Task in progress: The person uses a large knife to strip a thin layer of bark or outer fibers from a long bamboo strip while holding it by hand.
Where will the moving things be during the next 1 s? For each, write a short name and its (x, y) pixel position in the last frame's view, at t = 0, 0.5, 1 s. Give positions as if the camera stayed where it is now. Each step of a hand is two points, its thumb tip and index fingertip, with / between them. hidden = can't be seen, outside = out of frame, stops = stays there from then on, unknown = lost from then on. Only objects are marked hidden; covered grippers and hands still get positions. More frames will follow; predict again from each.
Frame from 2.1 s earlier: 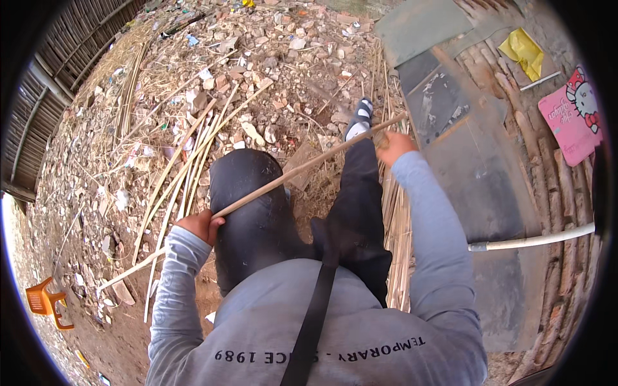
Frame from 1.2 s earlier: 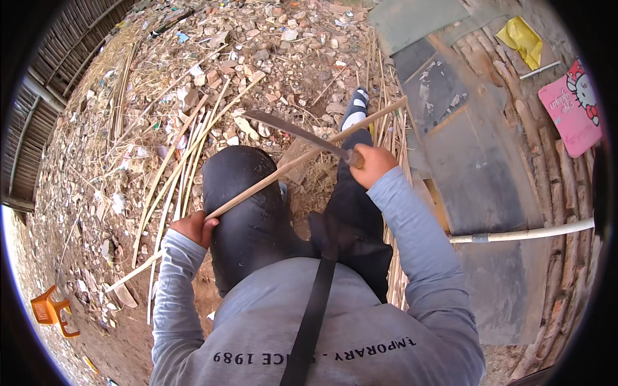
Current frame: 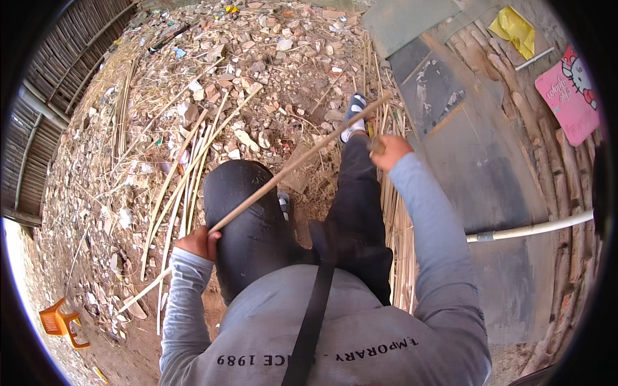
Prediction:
long bamboo strip: (268, 186) (263, 186) (284, 203)
large knife with wooden handle: (350, 134) (346, 110) (379, 117)
right hand: (374, 154)/(378, 145) (369, 153)/(372, 141) (366, 191)/(365, 176)

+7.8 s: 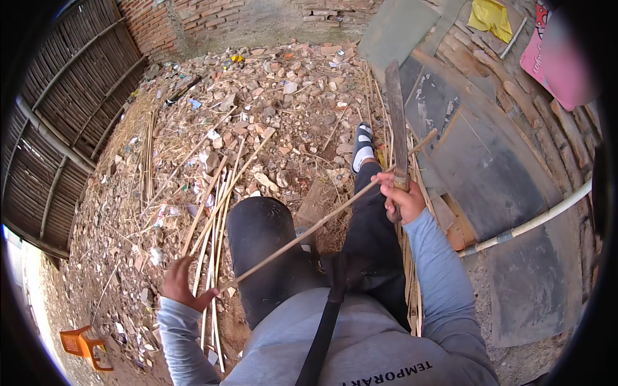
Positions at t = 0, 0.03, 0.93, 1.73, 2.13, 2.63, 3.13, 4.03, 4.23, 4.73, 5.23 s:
long bamboo strip: (314, 228) (313, 228) (289, 229) (297, 222) (286, 230) (289, 230) (287, 236) (291, 228) (291, 230) (291, 225) (289, 231)
large knife with wooden handle: (399, 135) (399, 133) (296, 215) (332, 166) (332, 160) (310, 183) (334, 189) (311, 171) (333, 178) (320, 164) (318, 184)
left hand: (215, 291)/(188, 256) (219, 295)/(195, 264) (239, 291)/(230, 294) (240, 287)/(230, 293) (240, 285)/(231, 291) (236, 286)/(226, 290) (234, 283)/(223, 290) (238, 285)/(228, 290) (237, 284)/(227, 289) stops
right hand: (385, 188)/(379, 177) (386, 184)/(380, 174) (342, 223)/(347, 212) (358, 190)/(362, 184) (359, 187)/(363, 179) (357, 196)/(360, 189) (358, 204)/(360, 197) (352, 194)/(353, 186) stops

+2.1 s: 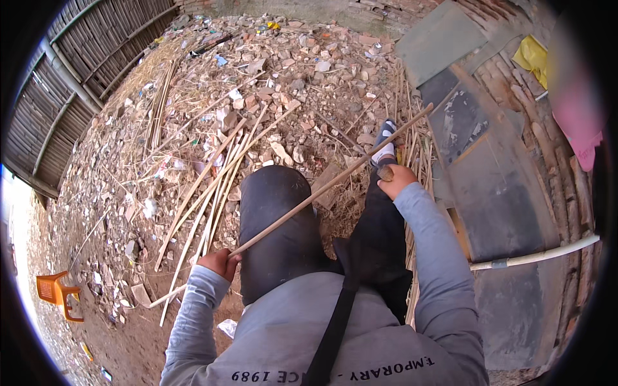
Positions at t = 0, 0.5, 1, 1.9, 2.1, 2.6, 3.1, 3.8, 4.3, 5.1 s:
large knife with wooden handle: (357, 148) (331, 166) (352, 177) (335, 154) (355, 165) (344, 149) (338, 168) (356, 172) (349, 149) (356, 158)
left hand: (239, 259)/(227, 263) (234, 259)/(222, 262) (233, 256)/(220, 261) (236, 258)/(224, 261) (236, 257)/(223, 261) (234, 256)/(223, 260) (232, 255)/(222, 256) stops
right hand: (378, 181)/(382, 174) (375, 189)/(379, 183) (374, 197)/(376, 191) (372, 186)/(374, 179) (375, 189)/(376, 183) (374, 188)/(376, 180) (371, 191)/(372, 183) (380, 193)/(381, 186) (380, 183)/(382, 176) (392, 191)/(396, 183)

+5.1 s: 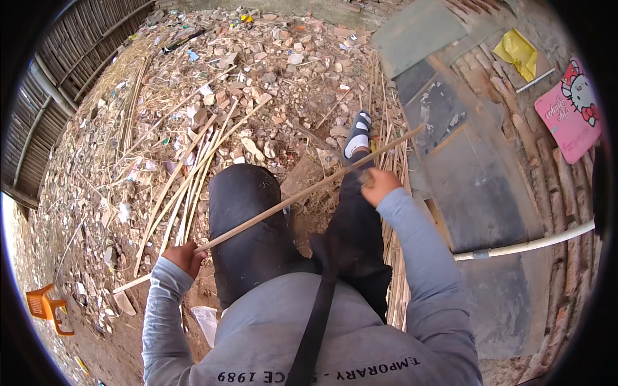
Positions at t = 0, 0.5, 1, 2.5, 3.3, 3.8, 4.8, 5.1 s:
long bamboo strip: (280, 206) (283, 204) (280, 197) (283, 200) (286, 200) (286, 203) (290, 175) (299, 174)
large knife with wooden handle: (332, 152) (311, 168) (303, 157) (303, 162) (361, 148) (369, 147) (343, 145) (353, 144)
left hand: (206, 252)/(193, 255) (206, 252)/(194, 256) (208, 252)/(197, 255) (207, 251)/(197, 255) (208, 250)/(198, 251) (206, 250)/(194, 252) (214, 249)/(203, 256) (220, 251)/(208, 257)
right hand: (370, 185)/(373, 177) (355, 190)/(357, 182) (345, 188)/(347, 181) (356, 180)/(358, 174) (380, 175)/(382, 168) (390, 171)/(392, 166) (367, 182)/(375, 174) (373, 183)/(380, 175)

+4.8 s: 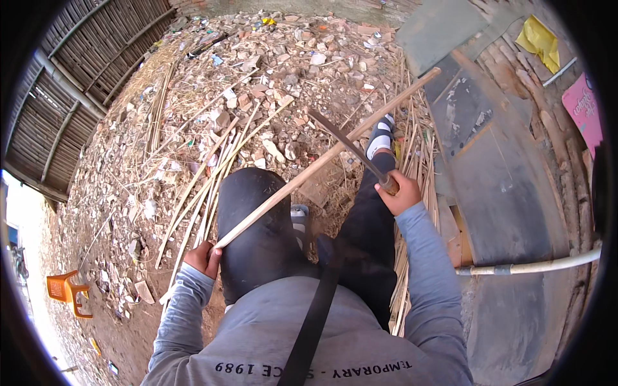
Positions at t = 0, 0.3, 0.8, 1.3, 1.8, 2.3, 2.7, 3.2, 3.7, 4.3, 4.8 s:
long bamboo strip: (299, 179) (308, 179) (293, 173) (296, 186) (284, 188) (291, 210) (291, 197) (296, 201) (302, 194) (297, 211) (304, 202)
large knife with wooden handle: (353, 149) (364, 148) (399, 160) (357, 171) (302, 155) (295, 189) (293, 175) (318, 149) (346, 146) (423, 114) (380, 135)
left hand: (221, 248)/(212, 254) (225, 251)/(216, 256) (220, 259)/(211, 266) (234, 249)/(228, 256) (232, 245)/(224, 251) (230, 258)/(223, 264) (232, 257)/(225, 263) (230, 257)/(222, 264) (231, 255)/(221, 262) (219, 274)/(204, 272) (234, 262)/(222, 267)
right hand: (379, 187)/(388, 179) (385, 188)/(394, 180) (406, 211)/(417, 205) (381, 212)/(390, 200) (339, 181)/(343, 171) (344, 196)/(348, 189) (339, 191)/(342, 182) (366, 175)/(368, 164) (379, 175)/(382, 167) (399, 141)/(394, 139) (379, 167)/(389, 162)

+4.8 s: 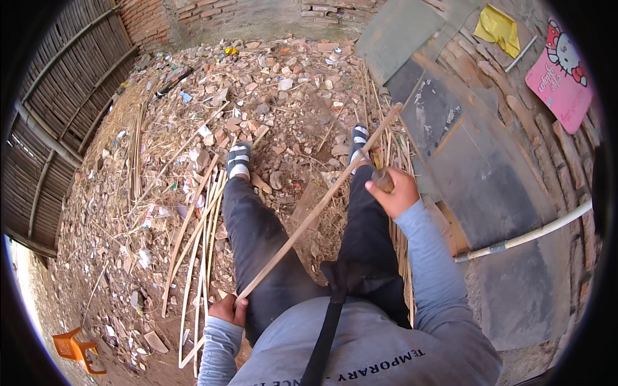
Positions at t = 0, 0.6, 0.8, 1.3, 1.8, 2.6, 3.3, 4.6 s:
large knife with wooden handle: (365, 154) (306, 200) (313, 180) (319, 182) (331, 157) (318, 183) (330, 180) (362, 158)
right hand: (369, 184)/(377, 177) (352, 210)/(355, 202) (354, 203)/(357, 196) (354, 200)/(357, 191) (366, 185)/(368, 179) (361, 193)/(362, 185) (379, 186)/(380, 174) (381, 187)/(383, 181)

